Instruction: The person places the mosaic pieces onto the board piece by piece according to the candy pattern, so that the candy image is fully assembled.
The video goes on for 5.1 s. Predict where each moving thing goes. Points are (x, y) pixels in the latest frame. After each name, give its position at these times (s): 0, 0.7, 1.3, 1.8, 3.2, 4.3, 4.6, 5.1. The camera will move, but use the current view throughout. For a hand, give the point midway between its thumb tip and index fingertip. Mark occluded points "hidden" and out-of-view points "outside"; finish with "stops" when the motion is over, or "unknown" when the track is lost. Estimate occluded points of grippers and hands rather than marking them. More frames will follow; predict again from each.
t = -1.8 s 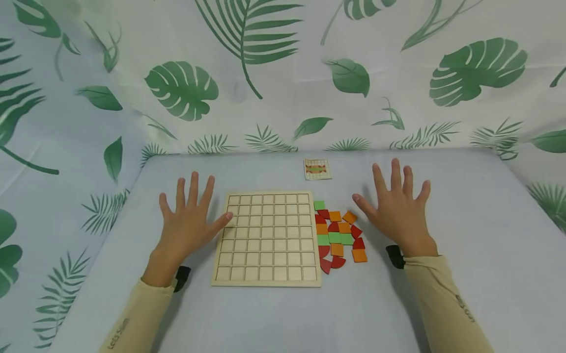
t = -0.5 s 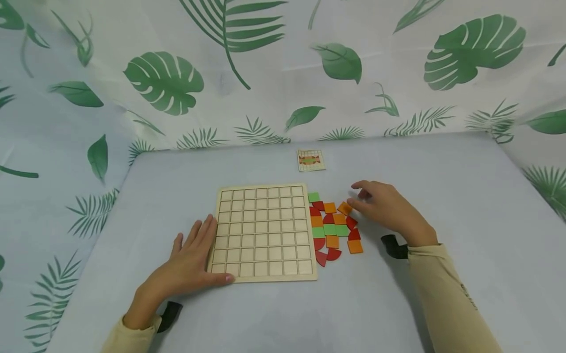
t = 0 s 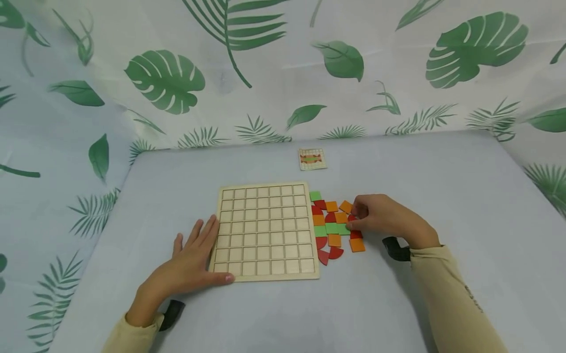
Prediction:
red quarter-circle tile: (352, 220) (352, 219) (356, 215) (360, 207) (314, 195) (231, 202) (225, 208) (224, 211)
right hand: (360, 223) (360, 224) (363, 220) (369, 213) (327, 194) (246, 202) (239, 207) (243, 211)

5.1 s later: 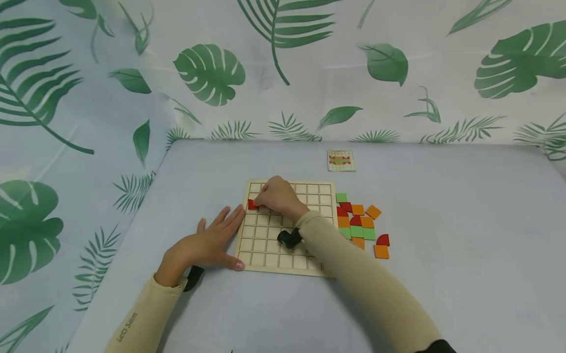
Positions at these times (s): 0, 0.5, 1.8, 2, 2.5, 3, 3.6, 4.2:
right hand: (270, 206) (269, 209) (277, 211) (280, 214) (299, 201) (330, 186) (349, 187) (352, 197)

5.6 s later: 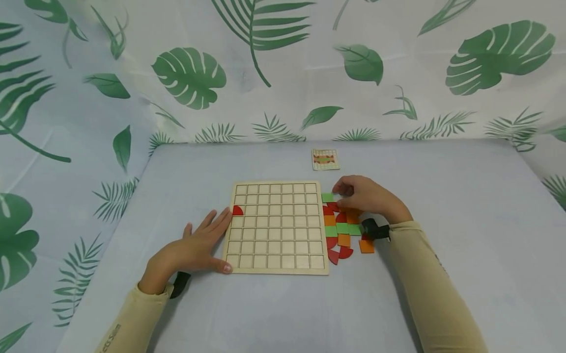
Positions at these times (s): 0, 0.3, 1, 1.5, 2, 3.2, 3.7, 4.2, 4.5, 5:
orange square tile: (357, 208) (357, 208) (356, 207) (359, 206) (333, 198) (262, 207) (245, 213) (235, 219) stops
right hand: (344, 199) (362, 205) (365, 207) (368, 203) (342, 195) (275, 206) (259, 212) (250, 217) stops

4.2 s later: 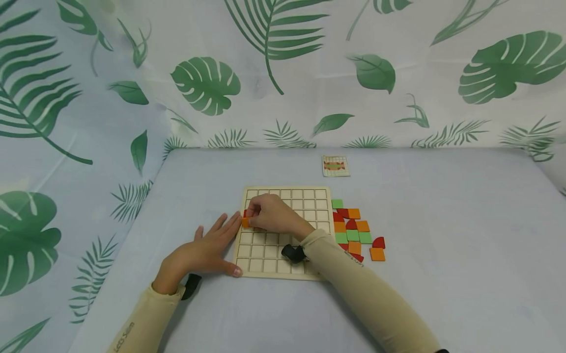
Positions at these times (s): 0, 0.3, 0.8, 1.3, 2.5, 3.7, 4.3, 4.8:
right hand: (260, 221) (260, 221) (261, 223) (261, 223) (295, 225) (365, 245) (367, 263) (369, 262)

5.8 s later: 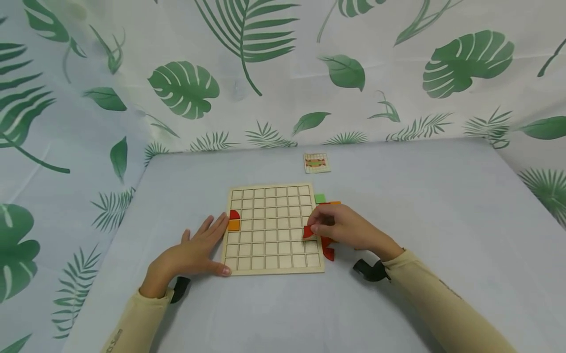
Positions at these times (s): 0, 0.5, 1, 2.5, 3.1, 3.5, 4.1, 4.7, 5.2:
red quarter-circle tile: (308, 233) (277, 228) (251, 227) (231, 236) stops
right hand: (320, 230) (289, 225) (265, 225) (245, 231) (245, 231) (246, 238) (264, 222) (293, 196) (320, 193)

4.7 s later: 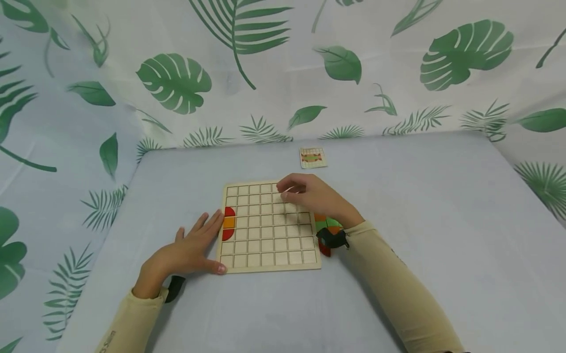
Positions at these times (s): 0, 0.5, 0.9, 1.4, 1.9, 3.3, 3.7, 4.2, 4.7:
red quarter-circle tile: (322, 202) (322, 202) (322, 202) (322, 201) (322, 198) (292, 198) (276, 199) (254, 204) (242, 208)
right hand: (289, 193) (316, 189) (331, 199) (333, 204) (333, 201) (305, 196) (289, 198) (266, 201) (252, 205)

